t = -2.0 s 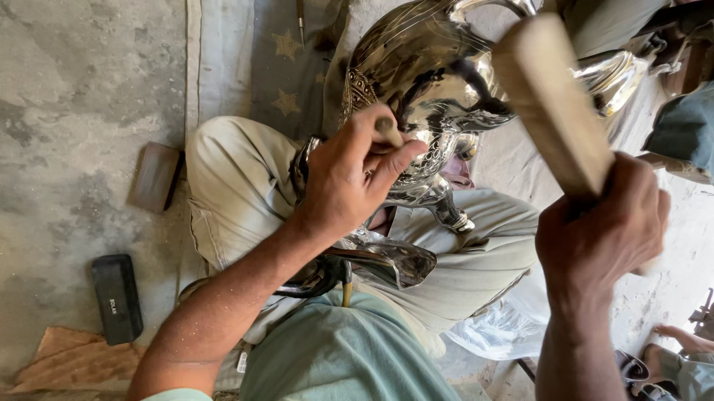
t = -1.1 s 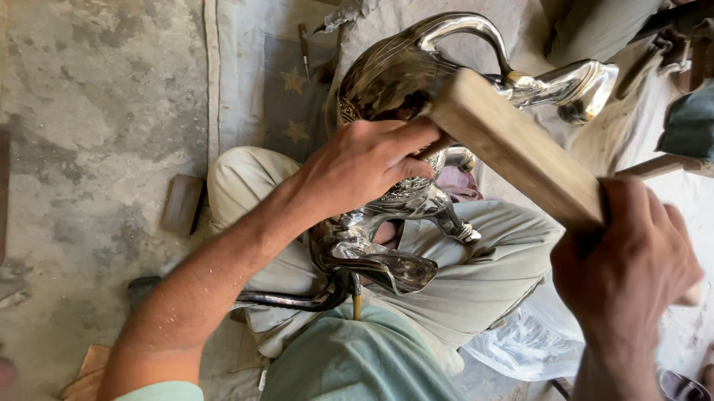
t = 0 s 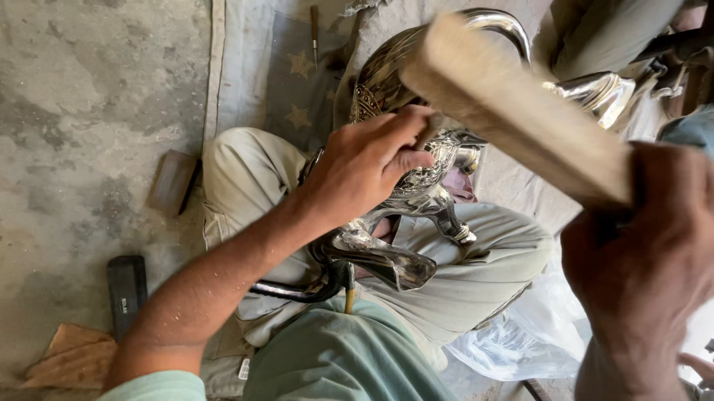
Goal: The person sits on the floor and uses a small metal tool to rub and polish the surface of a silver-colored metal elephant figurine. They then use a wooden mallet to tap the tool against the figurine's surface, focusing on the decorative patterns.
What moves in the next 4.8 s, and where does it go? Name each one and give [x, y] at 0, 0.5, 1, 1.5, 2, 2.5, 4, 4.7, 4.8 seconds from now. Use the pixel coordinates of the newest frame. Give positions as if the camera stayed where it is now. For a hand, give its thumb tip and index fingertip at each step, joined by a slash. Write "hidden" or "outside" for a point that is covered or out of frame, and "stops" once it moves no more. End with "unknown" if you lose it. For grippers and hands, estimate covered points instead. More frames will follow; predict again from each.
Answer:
wooden mallet stick: [547, 128] [549, 143] [538, 167] [546, 165] [616, 132] [476, 115] [530, 150] [499, 236] [493, 247]
small metal chisel: [425, 134] [357, 91] [492, 141] [488, 138] [403, 126] hidden [378, 96] [433, 146] [431, 154]
left hand: [435, 157]/[431, 125] [381, 103]/[365, 76] [464, 139]/[493, 115] [476, 111]/[512, 111] [431, 137]/[413, 110] [409, 137]/[394, 123] [390, 109]/[383, 71] [405, 128]/[442, 145] [405, 133]/[445, 158]
right hand: [617, 213]/[620, 190] [545, 201]/[570, 181] [519, 234]/[540, 218] [521, 219]/[540, 207] [600, 198]/[621, 171] [603, 153]/[597, 124] [533, 170]/[553, 147] [431, 242]/[463, 243] [423, 242]/[458, 240]

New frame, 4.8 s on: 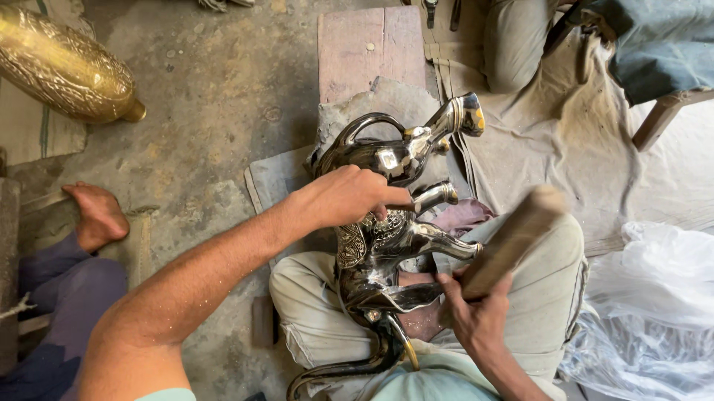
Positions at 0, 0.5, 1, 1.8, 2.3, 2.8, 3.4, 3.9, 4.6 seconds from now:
wooden mallet stick: [508, 247] [451, 217] [455, 215] [464, 197] [457, 219] [493, 267] [479, 192] [464, 152] [460, 281]
small metal chisel: [398, 206] [392, 198] [369, 197] [370, 188] [384, 198] [392, 224] [360, 185] [360, 187] [394, 239]
left hand: [373, 203]/[409, 203] [366, 197]/[393, 193] [366, 205]/[373, 172] [377, 203]/[367, 182] [372, 200]/[390, 186] [379, 221]/[396, 216] [374, 200]/[361, 184] [374, 201]/[361, 185] [374, 230]/[394, 231]
right hand: [445, 273]/[477, 257] [446, 250]/[472, 231] [464, 239]/[479, 208] [460, 238]/[485, 213] [463, 246]/[490, 224] [454, 277]/[471, 270] [467, 238]/[495, 213] [461, 197]/[485, 176] [466, 299]/[486, 278]

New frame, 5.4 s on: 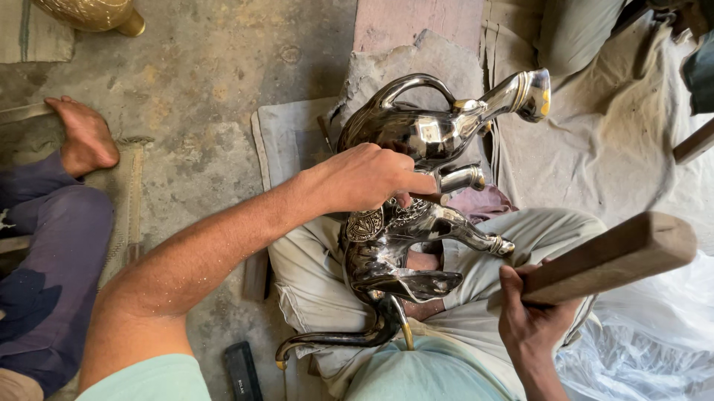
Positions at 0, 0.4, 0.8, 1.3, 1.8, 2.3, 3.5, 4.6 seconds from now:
wooden mallet stick: [597, 263] [560, 196] [494, 149] [579, 120] [528, 162] [534, 135] [518, 113] [548, 143]
small metal chisel: [424, 196] [419, 174] [389, 158] [410, 148] [390, 145] [411, 155] [379, 165] [411, 164]
left hand: [399, 186]/[433, 188] [391, 173]/[424, 168] [402, 173]/[390, 154] [417, 171]/[409, 148] [405, 160]/[396, 133] [418, 181]/[412, 141] [394, 179]/[377, 157] [417, 182]/[414, 159]
right hand: [504, 266]/[535, 267] [491, 232]/[533, 219] [516, 192]/[537, 159] [511, 181]/[562, 160] [532, 219]/[560, 190] [588, 196]/[578, 154] [605, 158]/[593, 143] [588, 184]/[602, 151]

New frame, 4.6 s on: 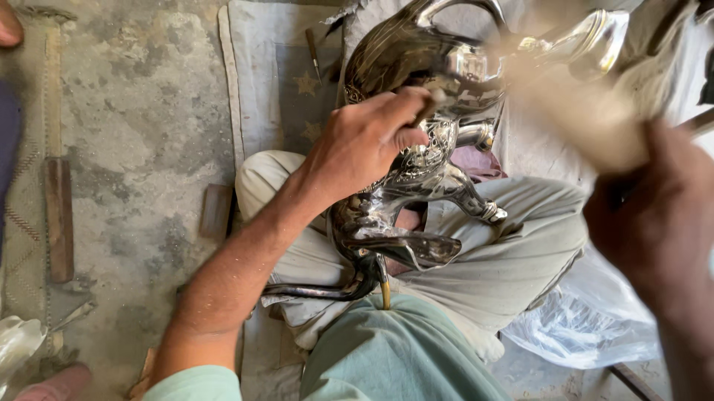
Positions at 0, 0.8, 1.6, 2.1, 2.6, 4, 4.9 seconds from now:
wooden mallet stick: [586, 111] [610, 144] [524, 99] [650, 188] [505, 239] [573, 107] [518, 131]
small metal chisel: [425, 110] [369, 103] [391, 131] [441, 139] [459, 202] [409, 117] hidden
left hand: [427, 133]/[429, 104] [392, 116]/[370, 84] [407, 142]/[390, 127] [437, 160]/[451, 121] [438, 172]/[472, 181] [420, 142]/[406, 107] [418, 163]/[412, 133]
right hand: [613, 165]/[646, 130] [565, 211]/[593, 208] [618, 121]/[619, 114] [587, 211]/[613, 203] [499, 263]/[518, 253] [619, 186]/[605, 148] [608, 170]/[589, 130]

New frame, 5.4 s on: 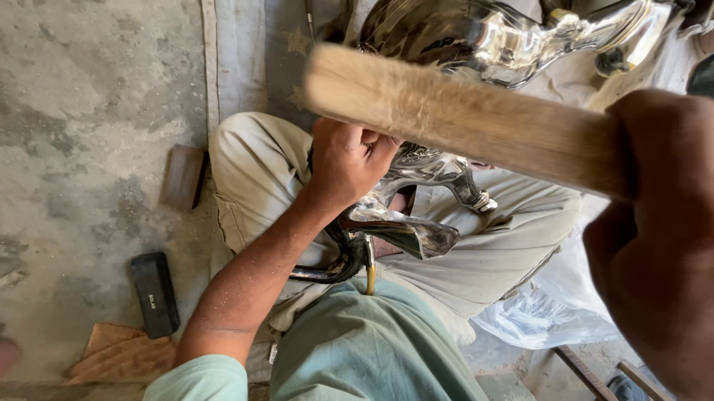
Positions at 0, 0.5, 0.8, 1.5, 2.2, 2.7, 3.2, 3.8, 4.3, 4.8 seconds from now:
wooden mallet stick: [496, 128] [472, 101] [593, 63] [557, 65] [531, 99] [586, 132] [616, 200] [519, 179] [540, 224] [569, 216]
small metal chisel: hidden hidden [378, 85] [443, 101] [419, 124] [437, 133] [455, 143] [454, 157] [453, 168] [435, 143]
left hand: [405, 126]/[394, 117] [414, 123]/[397, 106] [398, 96]/[385, 72] [447, 128]/[449, 83] [434, 140]/[425, 109] [438, 153]/[448, 119] [425, 148]/[455, 134] [417, 165]/[448, 155] [444, 175]/[450, 170] [386, 113]/[377, 106]
right hand: [631, 168]/[630, 119] [597, 131]/[600, 96] [654, 127]/[664, 90] [646, 114]/[647, 89] [627, 155]/[612, 134] [607, 176]/[601, 167] [591, 193]/[589, 180] [525, 200]/[543, 182] [485, 217]/[519, 213] [512, 237]/[558, 222]

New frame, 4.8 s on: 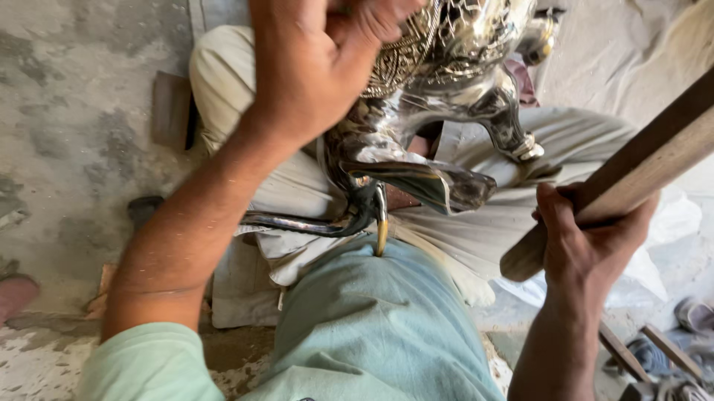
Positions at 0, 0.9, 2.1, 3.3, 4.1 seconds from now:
wooden mallet stick: [636, 167] hidden outside outside outside
small metal chisel: [470, 61] outside hidden outside [441, 20]
left hand: [403, 10]/[391, 2] [451, 4]/outside [444, 51]/[431, 18] [460, 29]/[426, 20] [467, 45]/[449, 30]
right hand: [554, 192]/[617, 175] outside outside outside outside

